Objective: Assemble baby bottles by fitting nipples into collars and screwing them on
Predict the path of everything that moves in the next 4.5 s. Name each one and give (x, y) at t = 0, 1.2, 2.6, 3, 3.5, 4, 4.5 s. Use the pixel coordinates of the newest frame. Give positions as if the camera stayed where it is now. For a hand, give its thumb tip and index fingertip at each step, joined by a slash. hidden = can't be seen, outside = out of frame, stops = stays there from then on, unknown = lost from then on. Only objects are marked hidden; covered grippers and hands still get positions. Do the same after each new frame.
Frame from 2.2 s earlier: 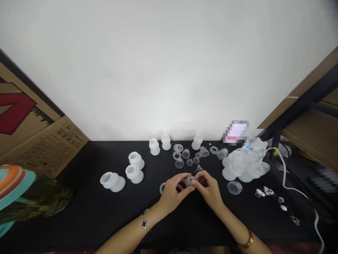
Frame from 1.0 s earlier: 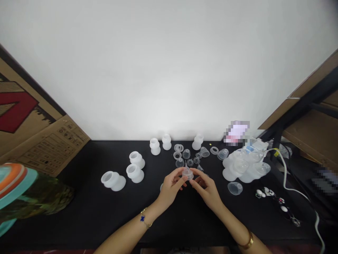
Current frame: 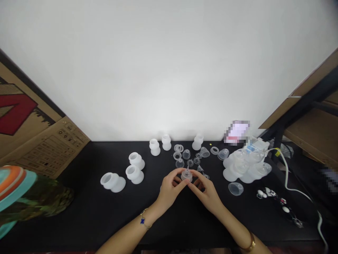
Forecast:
clear nipple with screw collar: (186, 176) (185, 174) (187, 180) (188, 183) (186, 174) (193, 166) (197, 162)
frosted white baby bottle: (198, 143) (198, 143) (189, 171) (189, 174) (178, 167) stops
left hand: (189, 179)/(187, 171) (187, 177)/(185, 167) (186, 185)/(190, 176) (188, 186)/(194, 181) (186, 179)/(184, 169) (185, 175)/(185, 170) (183, 175)/(175, 166)
right hand: (188, 182)/(187, 171) (203, 147)/(202, 140) (191, 160)/(191, 158) (191, 164)/(190, 159) (187, 171)/(187, 168) (195, 160)/(193, 159) (201, 156)/(197, 155)

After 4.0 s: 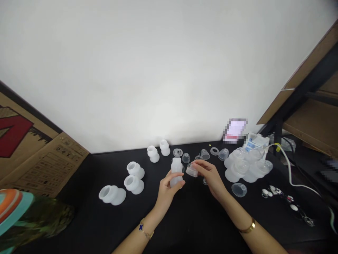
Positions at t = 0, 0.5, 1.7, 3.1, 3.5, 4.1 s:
frosted white baby bottle: (176, 173) (178, 175) (185, 184) stops
left hand: (185, 181)/(184, 175) (182, 181)/(174, 172) (189, 184)/(190, 180) (185, 183)/(185, 182) unknown
right hand: (193, 164)/(191, 163) (199, 159)/(196, 158) (197, 161)/(194, 161) (196, 168)/(191, 161) (198, 170)/(190, 162) (194, 169)/(190, 164)

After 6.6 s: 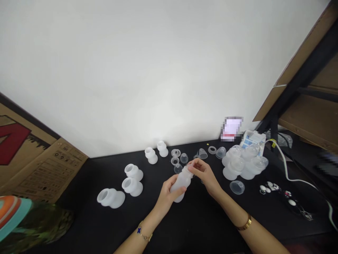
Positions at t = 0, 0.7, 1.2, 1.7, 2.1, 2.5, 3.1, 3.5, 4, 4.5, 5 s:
right hand: (188, 167)/(192, 168) (190, 166)/(186, 163) (190, 166)/(188, 164) (190, 167)/(191, 167) (190, 165)/(187, 164) (191, 166)/(185, 163) (190, 166)/(186, 165) (190, 166)/(187, 165) (190, 166)/(188, 166) stops

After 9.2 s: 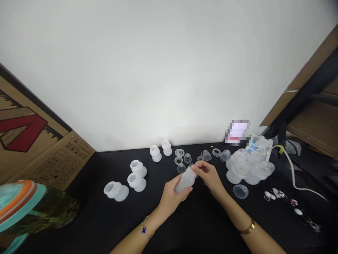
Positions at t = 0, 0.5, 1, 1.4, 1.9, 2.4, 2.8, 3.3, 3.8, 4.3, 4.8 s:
clear nipple with screw collar: (192, 171) (193, 172) (198, 180) (198, 182) (198, 181) (198, 181) (198, 180) (198, 180) (197, 179) (197, 178) (183, 165)
frosted white baby bottle: (185, 183) (186, 185) (185, 196) (186, 198) (188, 197) (188, 196) (189, 195) (188, 194) (188, 192) (187, 190) (182, 183)
left hand: (192, 187)/(190, 176) (191, 185)/(191, 180) (187, 188)/(196, 193) (189, 192)/(195, 196) (191, 194)/(194, 196) (193, 195)/(194, 197) (195, 195)/(192, 198) (195, 195)/(190, 199) (195, 193)/(193, 193) (195, 192)/(193, 188) (183, 177)/(187, 177)
right hand: (192, 166)/(196, 171) (192, 166)/(197, 172) (192, 170)/(203, 181) (193, 172)/(206, 183) (193, 172)/(205, 183) (193, 172)/(205, 181) (193, 171)/(204, 180) (194, 171)/(204, 179) (194, 170)/(203, 178) (194, 168)/(203, 176) (186, 175)/(186, 169)

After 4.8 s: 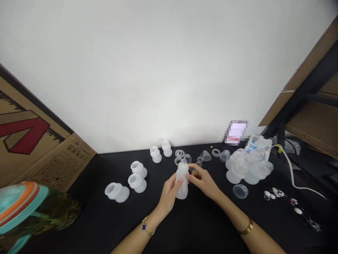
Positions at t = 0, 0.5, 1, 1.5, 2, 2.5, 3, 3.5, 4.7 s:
clear dome bottle cap: (206, 156) (206, 156) (206, 156) (205, 155) (208, 159) (206, 157) (194, 163) (196, 162) (199, 161)
left hand: (182, 178)/(186, 177) (183, 178)/(185, 174) (183, 179)/(184, 174) (181, 178)/(183, 173) (182, 178)/(184, 175) (183, 179)/(184, 175) (184, 179)/(185, 175) (189, 185)/(185, 175) (186, 182)/(183, 176)
right hand: (186, 175)/(186, 170) (182, 184)/(180, 171) (183, 184)/(181, 173) (202, 159)/(201, 153) (208, 161)/(207, 161) (203, 159)/(204, 153) (196, 165)/(195, 154) (195, 165)/(195, 157) (201, 158)/(197, 156)

